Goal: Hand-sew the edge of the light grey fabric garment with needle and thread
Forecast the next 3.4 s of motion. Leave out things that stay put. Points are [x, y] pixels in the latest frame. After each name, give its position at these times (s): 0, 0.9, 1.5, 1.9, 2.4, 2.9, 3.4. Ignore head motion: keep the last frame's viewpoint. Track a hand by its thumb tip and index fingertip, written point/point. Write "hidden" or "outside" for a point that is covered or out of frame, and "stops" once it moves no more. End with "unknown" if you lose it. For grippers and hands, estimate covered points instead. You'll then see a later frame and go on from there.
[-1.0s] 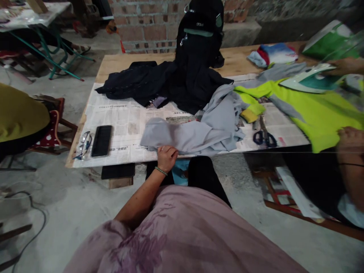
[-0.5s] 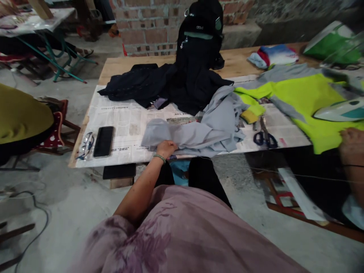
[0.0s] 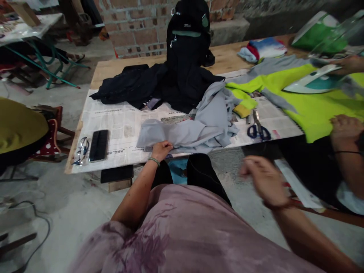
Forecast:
right hand: [246, 158]/[243, 158] [176, 153]/[174, 155] [174, 153]/[171, 156] [174, 150]/[171, 153] [182, 139]/[180, 140] [173, 147]/[172, 149] [174, 142]/[173, 144]

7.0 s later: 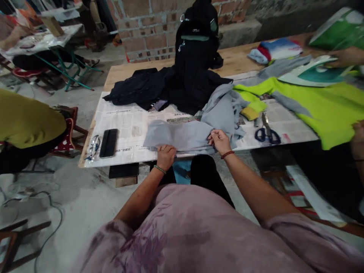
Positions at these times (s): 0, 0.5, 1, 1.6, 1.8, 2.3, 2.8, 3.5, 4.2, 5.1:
sewing needle with thread: [210, 134] [210, 133] [182, 147] [183, 148] [182, 148] [181, 146] [179, 148] [178, 145] [189, 134] hidden
right hand: [211, 133]/[211, 133] [210, 132]/[210, 133] [183, 148]/[179, 149] [186, 149]/[183, 150] [185, 149]/[182, 150] [186, 150]/[180, 149] [180, 146]/[181, 148] [178, 144]/[181, 150] [189, 137]/[187, 135] [175, 149]/[172, 149]

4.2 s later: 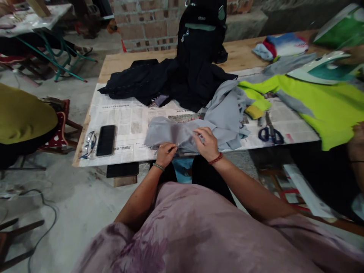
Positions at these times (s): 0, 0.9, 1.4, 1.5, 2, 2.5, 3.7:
sewing needle with thread: [193, 133] hidden hidden hidden hidden hidden [177, 147]
right hand: [194, 136]/[191, 133] [177, 148]/[174, 148] [178, 146]/[177, 148] [178, 148]/[177, 149] [179, 147]/[178, 149] [179, 148]/[175, 148] [180, 145]/[177, 146]

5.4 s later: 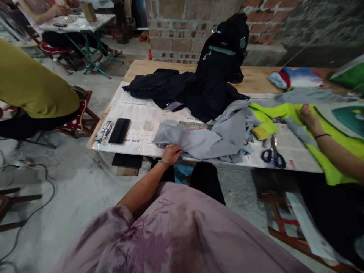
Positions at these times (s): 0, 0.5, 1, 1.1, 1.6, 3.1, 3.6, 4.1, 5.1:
sewing needle with thread: hidden hidden [212, 131] [204, 150] [189, 164] [204, 138] [185, 154] [184, 153] [183, 149]

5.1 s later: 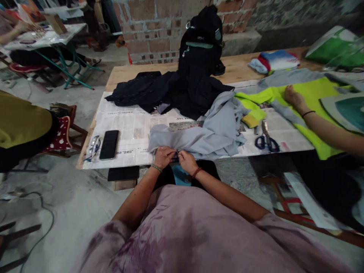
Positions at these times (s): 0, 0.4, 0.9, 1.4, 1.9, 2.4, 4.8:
sewing needle with thread: [177, 152] [177, 153] [186, 145] [177, 150] [176, 149] [184, 140] hidden
right hand: [179, 155]/[177, 158] [179, 154]/[177, 157] [186, 146]/[185, 146] [178, 151]/[177, 153] [177, 150]/[176, 150] [186, 137]/[186, 138] unknown

